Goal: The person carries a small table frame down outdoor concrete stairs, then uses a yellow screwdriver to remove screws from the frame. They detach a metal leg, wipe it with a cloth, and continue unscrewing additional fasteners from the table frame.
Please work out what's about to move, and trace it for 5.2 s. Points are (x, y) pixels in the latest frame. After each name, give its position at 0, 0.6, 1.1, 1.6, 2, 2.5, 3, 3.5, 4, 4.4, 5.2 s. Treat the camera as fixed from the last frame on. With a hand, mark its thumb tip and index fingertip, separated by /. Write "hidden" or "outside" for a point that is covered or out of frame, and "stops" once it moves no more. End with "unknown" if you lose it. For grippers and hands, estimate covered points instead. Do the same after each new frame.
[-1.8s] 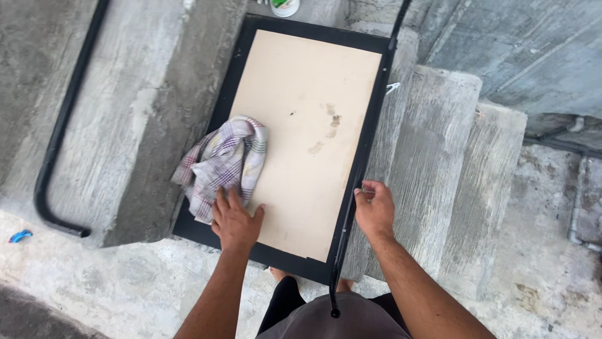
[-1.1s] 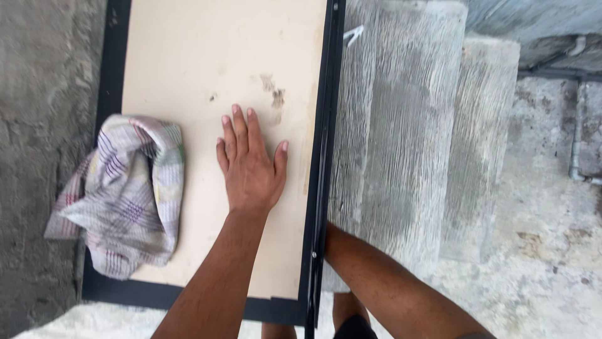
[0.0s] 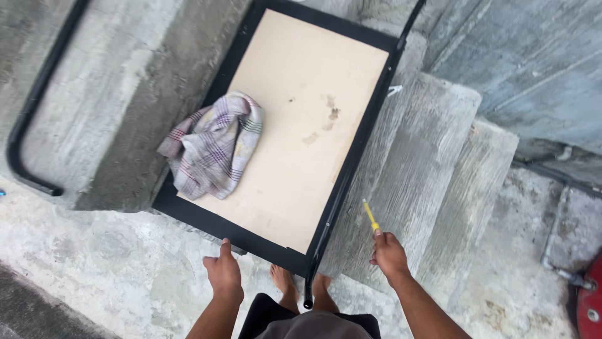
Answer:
beige tabletop with black border: (284, 132) (272, 138) (270, 136) (284, 126) (380, 132) (373, 169) (345, 171) (321, 173) (310, 135) (291, 144) (276, 156)
plaid cloth: (214, 146) (217, 143) (222, 138) (225, 118) (250, 126) (185, 192) (163, 232) (174, 242) hidden hidden hidden
yellow screwdriver: (373, 222) (366, 179) (368, 172) (393, 178) (562, 162) (596, 82) outside outside outside (208, 54) (200, 101)
black curved metal table leg: (357, 155) (353, 161) (349, 158) (382, 147) (524, 125) (514, 80) (421, 23) (342, 38) (275, 38) (240, 94) (220, 129)
small metal screw: (327, 225) hidden hidden hidden hidden hidden hidden hidden outside outside (208, 45)
left hand: (228, 240)/(201, 256) (211, 154)/(191, 143) (213, 145)/(193, 132) (200, 106)/(209, 112) (234, 111)/(259, 116) (196, 154)/(217, 159) (181, 214)/(188, 214) (194, 206)/(205, 196) (253, 231)/(263, 212) (284, 234)/(291, 226) (278, 261)/(286, 248)
right hand: (372, 230)/(374, 239) (335, 177)/(348, 181) (338, 167)/(351, 179) (362, 173)/(376, 183) (504, 177)/(523, 189) (527, 117)/(578, 125) (451, 57)/(504, 33) (361, 53)/(400, 20) (270, 45)/outside (229, 88)/(238, 51) (207, 120)/(216, 95)

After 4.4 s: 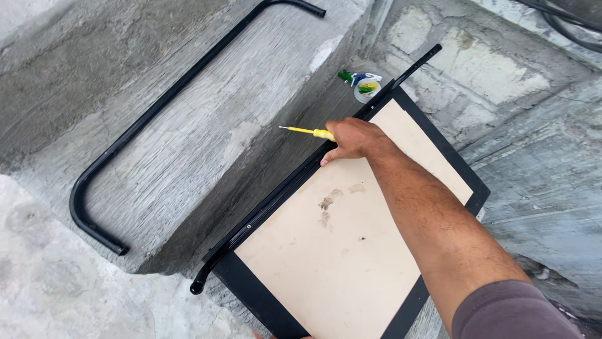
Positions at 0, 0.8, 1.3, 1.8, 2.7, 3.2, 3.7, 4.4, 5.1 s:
beige tabletop with black border: (357, 231) (340, 237) (336, 220) (335, 214) (325, 226) (324, 223) (327, 217) stops
plaid cloth: hidden hidden outside outside outside outside outside (272, 304) (272, 304)
yellow screwdriver: (313, 132) (281, 165) (407, 236) (416, 269) (413, 268) (401, 265) (293, 250) (213, 229) (204, 233)
black curved metal table leg: (309, 166) (279, 189) (279, 166) (279, 160) (280, 165) (279, 163) (273, 160) stops
small metal screw: (373, 107) (319, 126) hidden hidden hidden hidden hidden (283, 127) (283, 127)
left hand: (314, 317)/(315, 308) outside/(306, 332) (293, 326)/(294, 320) (247, 319)/(230, 334) (160, 276)/(156, 270) (160, 269)/(153, 266) (167, 284)/(151, 282) (227, 267)/(205, 245) (225, 270)/(208, 248)
right hand: (325, 167)/(338, 138) (285, 185)/(296, 163) (381, 243)/(402, 243) (391, 285)/(402, 282) (391, 285)/(401, 291) (384, 286)/(394, 290) (296, 268)/(312, 253) (216, 231)/(218, 215) (208, 238)/(210, 224)

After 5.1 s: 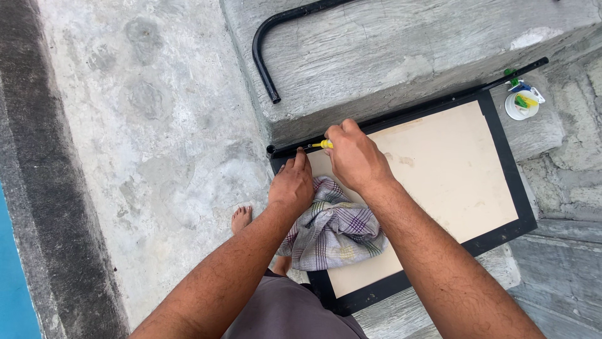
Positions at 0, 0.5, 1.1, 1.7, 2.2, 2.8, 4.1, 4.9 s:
yellow screwdriver: (325, 144) (320, 140) (320, 123) hidden hidden hidden hidden hidden
left hand: (306, 179)/(301, 154) (312, 177)/(303, 148) (316, 134)/(317, 128) (323, 137)/(323, 128) (317, 135)/(315, 126) (316, 140)/(316, 133) (322, 133)/(317, 119) (321, 137)/(321, 123)
right hand: (326, 150)/(332, 140) (319, 141)/(323, 129) (313, 132)/(331, 120) (331, 132)/(317, 129) (313, 127)/(330, 119) (325, 144)/(314, 140) (323, 132)/(317, 126) (326, 133)/(317, 134)

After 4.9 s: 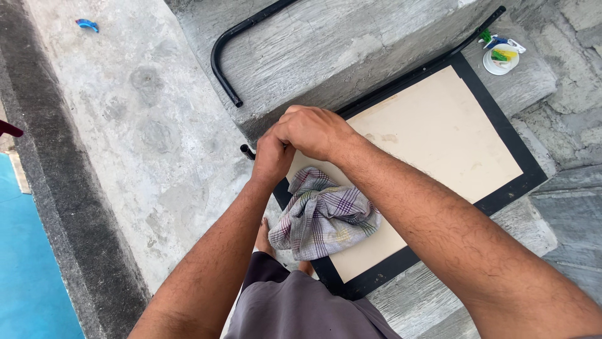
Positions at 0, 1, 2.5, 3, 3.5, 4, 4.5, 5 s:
yellow screwdriver: hidden (297, 136) (422, 133) (481, 90) (486, 49) (486, 40) (488, 37) (486, 33)
left hand: (295, 141)/(291, 128) (287, 145)/(287, 140) (359, 154)/(356, 151) (401, 110)/(403, 109) (433, 74)/(434, 57) (428, 71)/(437, 57) (480, 33)/(482, 27) (486, 20)/(492, 13)
right hand: (292, 137)/(284, 139) (296, 142)/(298, 134) (435, 128)/(441, 124) (492, 85)/(500, 83) (496, 46)/(506, 42) (489, 33)/(500, 27) (494, 31)/(504, 23) (486, 30)/(503, 17)

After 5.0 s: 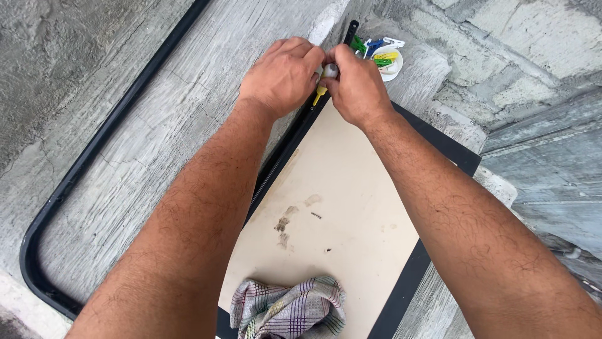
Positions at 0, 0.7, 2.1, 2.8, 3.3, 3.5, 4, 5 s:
left hand: (314, 73)/(317, 63) (314, 74)/(325, 72) (322, 87)/(324, 64) (318, 84)/(328, 69) (322, 82)/(320, 68) (323, 87)/(324, 68) (323, 87)/(319, 69) (319, 84)/(328, 73)
right hand: (322, 81)/(331, 62) (318, 80)/(328, 62) (318, 88)/(322, 70) (322, 87)/(323, 72) (311, 88)/(328, 74) (316, 89)/(323, 72) (311, 90)/(325, 73) (319, 90)/(334, 34)

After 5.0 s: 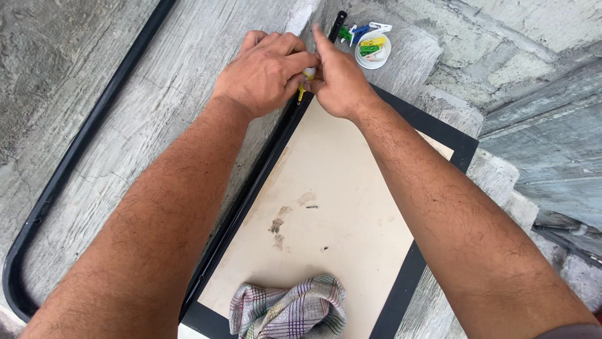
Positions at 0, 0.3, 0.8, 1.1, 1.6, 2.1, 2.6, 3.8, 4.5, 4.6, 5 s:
yellow screwdriver: (304, 84) (305, 72) (303, 85) (301, 76) (301, 85) (305, 85) (303, 76) (301, 63) (297, 61) (295, 66) (276, 133)
small metal screw: (300, 104) (300, 104) (300, 104) (300, 104) (300, 104) (300, 104) (311, 106) hidden (310, 180) (310, 203) hidden
left hand: (305, 78)/(313, 65) (308, 79)/(305, 60) (305, 76)/(310, 69) (312, 89)/(302, 66) (309, 83)/(307, 64) (306, 83)/(308, 67) (312, 70)/(288, 55) (306, 57)/(285, 44) (302, 57)/(282, 42) (301, 59)/(282, 43) (250, 144)/(245, 136)
right hand: (306, 82)/(317, 21) (296, 88)/(309, 52) (306, 80)/(305, 47) (297, 91)/(307, 68) (302, 88)/(304, 48) (305, 82)/(305, 46) (305, 111)/(313, 104) (298, 104)/(308, 98) (315, 182)/(311, 179) (314, 203)/(312, 200) (320, 209)/(323, 207)

